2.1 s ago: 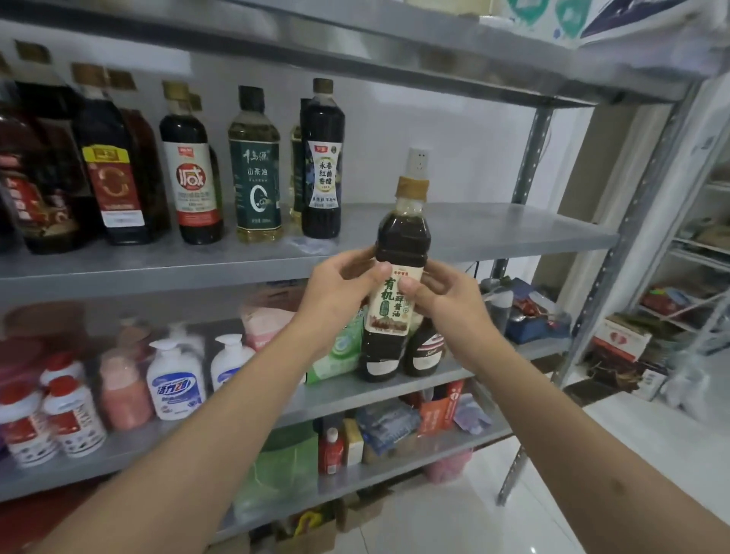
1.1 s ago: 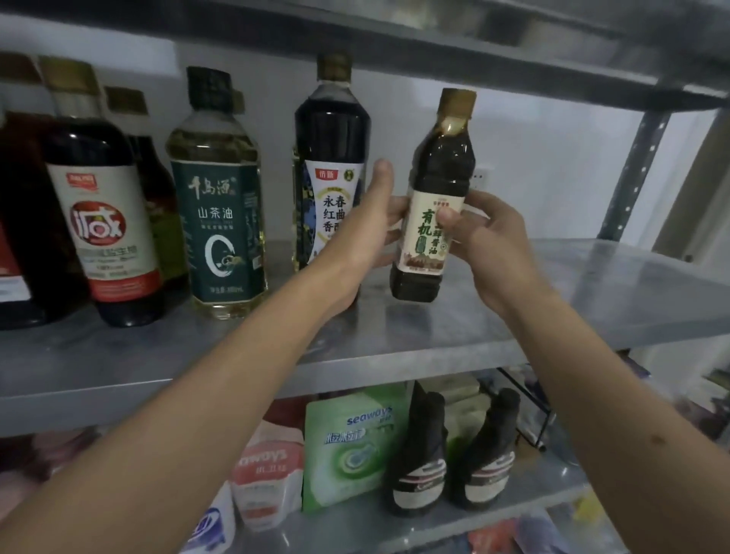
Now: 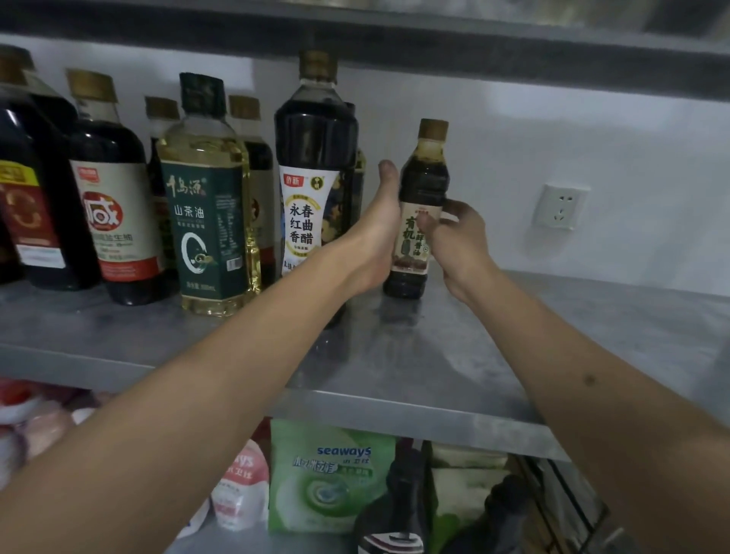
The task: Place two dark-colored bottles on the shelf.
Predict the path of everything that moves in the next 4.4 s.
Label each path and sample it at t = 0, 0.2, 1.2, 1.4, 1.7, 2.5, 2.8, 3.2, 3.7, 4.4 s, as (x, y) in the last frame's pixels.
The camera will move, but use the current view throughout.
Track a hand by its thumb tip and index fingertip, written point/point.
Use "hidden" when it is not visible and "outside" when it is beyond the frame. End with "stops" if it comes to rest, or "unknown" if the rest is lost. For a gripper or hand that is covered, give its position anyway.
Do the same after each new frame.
dark soy sauce bottle with cream label: (419, 217) (416, 216) (408, 228) stops
left hand: (389, 162)/(439, 212) (389, 173)/(430, 213) (428, 261)/(437, 284) (467, 330)/(473, 326) outside/(603, 493) unknown
right hand: (420, 219)/(434, 208) (414, 218)/(425, 206) (455, 285)/(496, 264) (505, 347)/(542, 321) outside/(718, 527) unknown

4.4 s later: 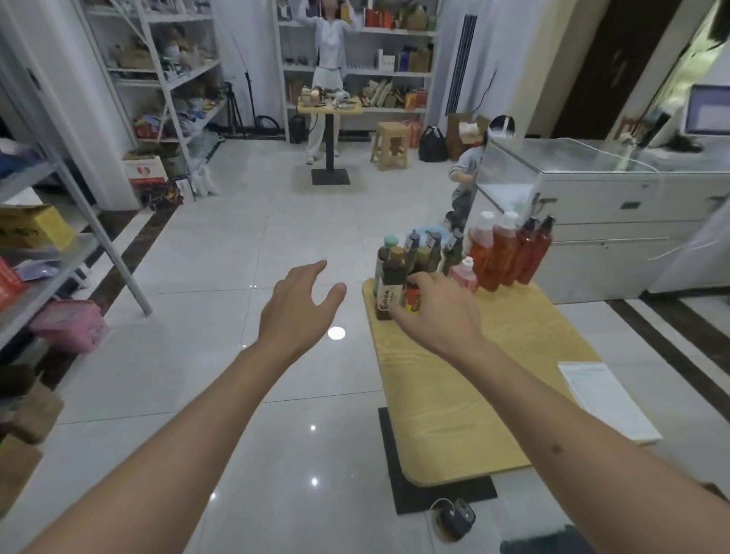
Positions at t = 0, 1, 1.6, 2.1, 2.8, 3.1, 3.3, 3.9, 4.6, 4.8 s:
dark vinegar bottle with red and yellow label: (415, 286) (415, 286) (416, 284) (418, 281) (393, 269) (313, 280) (229, 289) outside outside outside
left hand: (339, 279)/(324, 256) (425, 251)/(426, 247) (428, 215)/(431, 228) (424, 227)/(437, 242) (399, 227)/(391, 223) (312, 228)/(307, 223) (213, 231)/(212, 223) outside outside outside
right hand: (392, 300)/(412, 281) (434, 268)/(446, 263) (421, 256)/(423, 250) (425, 245)/(426, 238) (389, 205)/(394, 191) (314, 207)/(310, 203) (251, 272)/(232, 260) outside outside outside

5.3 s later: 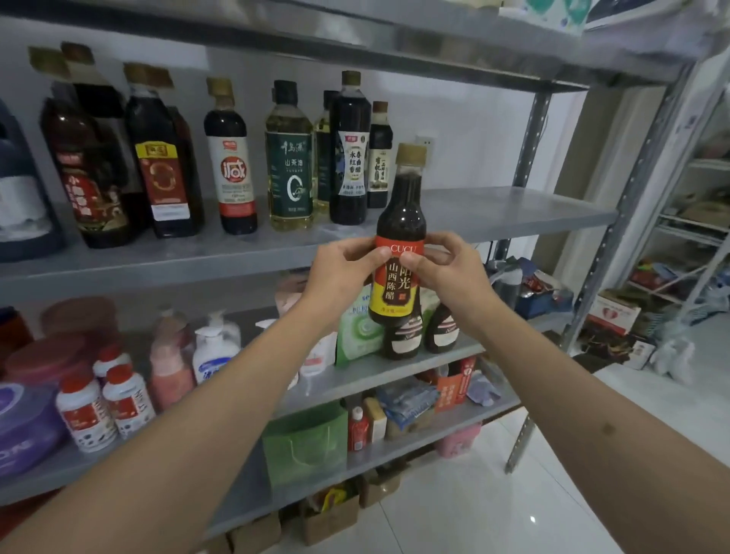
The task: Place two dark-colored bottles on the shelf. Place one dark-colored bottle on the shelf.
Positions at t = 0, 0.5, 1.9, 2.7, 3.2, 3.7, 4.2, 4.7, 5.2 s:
dark vinegar bottle with red and yellow label: (399, 243) (409, 177) (394, 167) (394, 169) (394, 169) (394, 169) (394, 169) hidden hidden
left hand: (387, 251)/(386, 238) (400, 182)/(395, 176) (388, 149)/(391, 162) (402, 196)/(412, 200) (478, 258)/(480, 262) (573, 362)/(553, 340) outside unknown
right hand: (402, 257)/(415, 239) (409, 187)/(419, 177) (396, 176)/(399, 166) (423, 209)/(428, 199) (514, 269)/(522, 264) (633, 383)/(649, 368) outside unknown

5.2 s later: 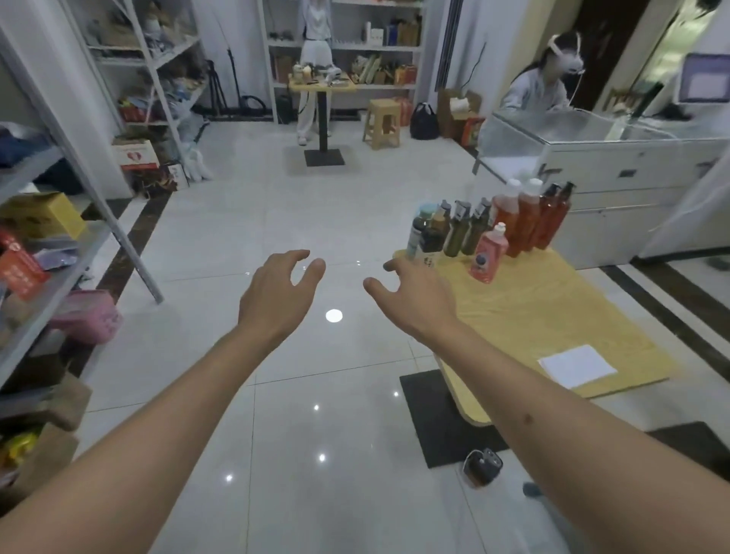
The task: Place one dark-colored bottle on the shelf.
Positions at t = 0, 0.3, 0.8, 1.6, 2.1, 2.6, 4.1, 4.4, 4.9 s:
dark soy sauce bottle with cream label: (431, 242) (431, 242) (431, 242) (431, 242) (430, 244) (407, 242) outside outside outside
left hand: (316, 256)/(309, 249) (405, 257)/(391, 251) (456, 237)/(439, 243) (423, 212)/(436, 216) (423, 208)/(439, 216) (396, 202)/(405, 211) outside outside outside
right hand: (368, 275)/(386, 264) (447, 275)/(459, 270) (476, 254)/(484, 249) (436, 223)/(446, 221) (430, 226)/(433, 223) (401, 209)/(402, 208) outside outside outside

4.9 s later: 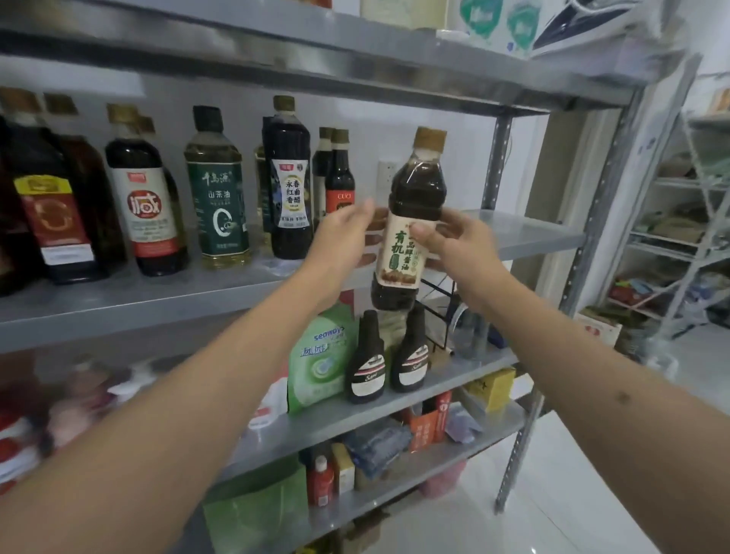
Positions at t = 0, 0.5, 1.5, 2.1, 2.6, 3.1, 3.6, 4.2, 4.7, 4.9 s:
dark soy sauce bottle with cream label: (408, 226) (405, 182) (375, 184) (371, 185) (374, 192) stops
left hand: (371, 200)/(387, 213) (373, 156)/(391, 177) (373, 152)/(381, 168) (372, 155)/(365, 169) (379, 183)/(380, 197) (439, 215)/(430, 221) (534, 298)/(508, 283) outside unknown
right hand: (412, 229)/(419, 212) (407, 189)/(407, 175) (378, 184)/(376, 176) (374, 181)/(372, 181) (385, 202)/(394, 198) (451, 229)/(463, 231) (572, 324)/(598, 319) outside unknown

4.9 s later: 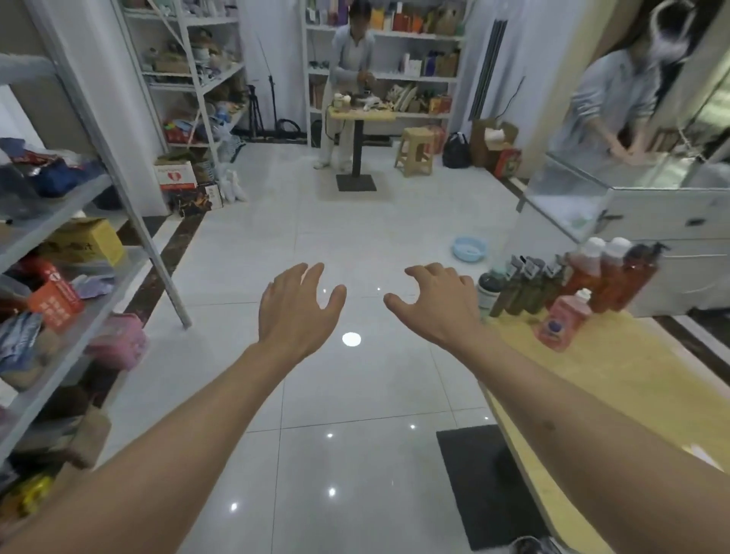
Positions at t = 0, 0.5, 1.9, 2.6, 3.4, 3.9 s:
dark bottle with teal cap and label: (488, 294) (488, 294) (492, 286) (502, 269) (409, 261) (192, 255)
left hand: (337, 284)/(317, 262) (444, 338)/(425, 307) (480, 277)/(487, 260) (508, 244)/(502, 245) (439, 215)/(396, 223) (170, 237)/(159, 212)
right hand: (390, 292)/(409, 269) (503, 348)/(523, 329) (487, 269)/(502, 269) (515, 235)/(513, 224) (413, 269)/(407, 243) (203, 261)/(201, 228)

